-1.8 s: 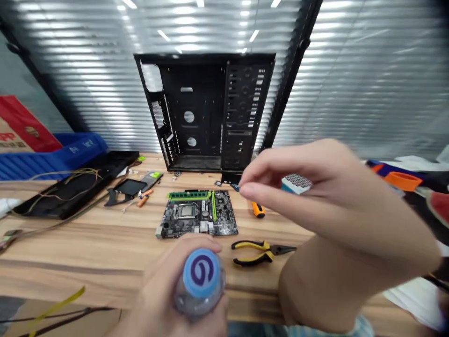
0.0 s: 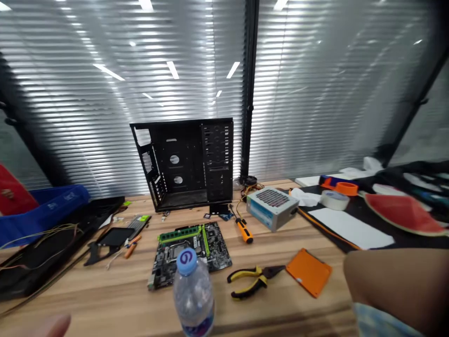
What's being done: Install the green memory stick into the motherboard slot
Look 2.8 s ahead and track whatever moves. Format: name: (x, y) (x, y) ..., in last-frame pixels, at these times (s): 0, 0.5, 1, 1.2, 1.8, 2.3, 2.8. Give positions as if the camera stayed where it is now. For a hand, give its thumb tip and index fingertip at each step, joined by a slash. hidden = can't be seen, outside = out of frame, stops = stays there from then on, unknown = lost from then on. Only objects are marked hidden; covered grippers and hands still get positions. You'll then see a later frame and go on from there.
clear plastic water bottle with blue cap: (193, 296) (193, 296) (193, 296) (195, 287) (199, 284) stops

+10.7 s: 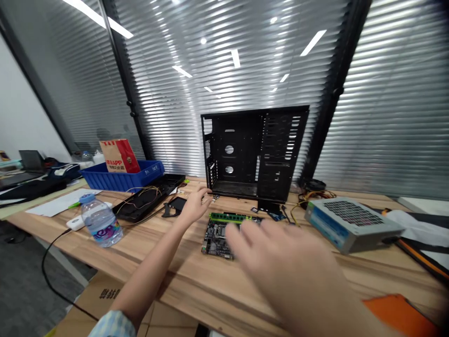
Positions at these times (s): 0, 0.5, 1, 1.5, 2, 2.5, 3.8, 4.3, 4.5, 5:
left hand: (210, 199)/(213, 194) (207, 210)/(209, 212) (206, 212)/(210, 213) (204, 213)/(209, 215) (208, 209)/(210, 212) (209, 209)/(209, 214) (210, 209)/(208, 216) stops
right hand: (244, 245)/(235, 239) (254, 218)/(251, 220) (256, 223)/(248, 222) (257, 225)/(249, 224) (256, 225)/(248, 219) (256, 224)/(247, 218) (259, 224)/(247, 220) (258, 226)/(247, 220) (257, 226)/(247, 220) (257, 226)/(243, 214)

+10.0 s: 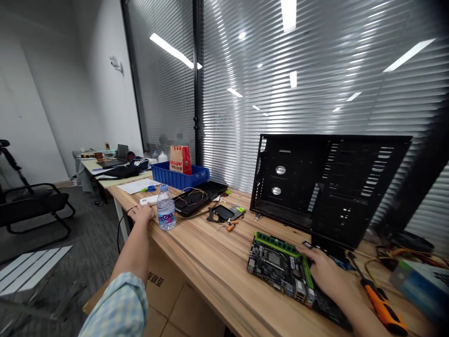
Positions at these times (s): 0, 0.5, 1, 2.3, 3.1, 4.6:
right hand: (317, 268)/(296, 250) (320, 266)/(297, 248) (317, 264)/(296, 244) (317, 259)/(301, 249) (314, 255)/(302, 246) (314, 262)/(302, 249)

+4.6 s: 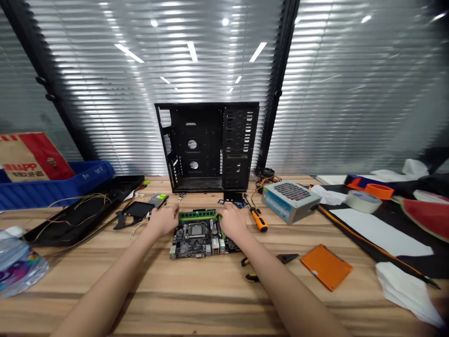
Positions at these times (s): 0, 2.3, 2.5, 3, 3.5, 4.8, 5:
right hand: (225, 219)/(217, 213) (179, 255)/(184, 249) (180, 249)/(185, 243) (181, 248)/(185, 243) (205, 215)/(203, 216) (231, 212)/(221, 206) (230, 212)/(220, 207)

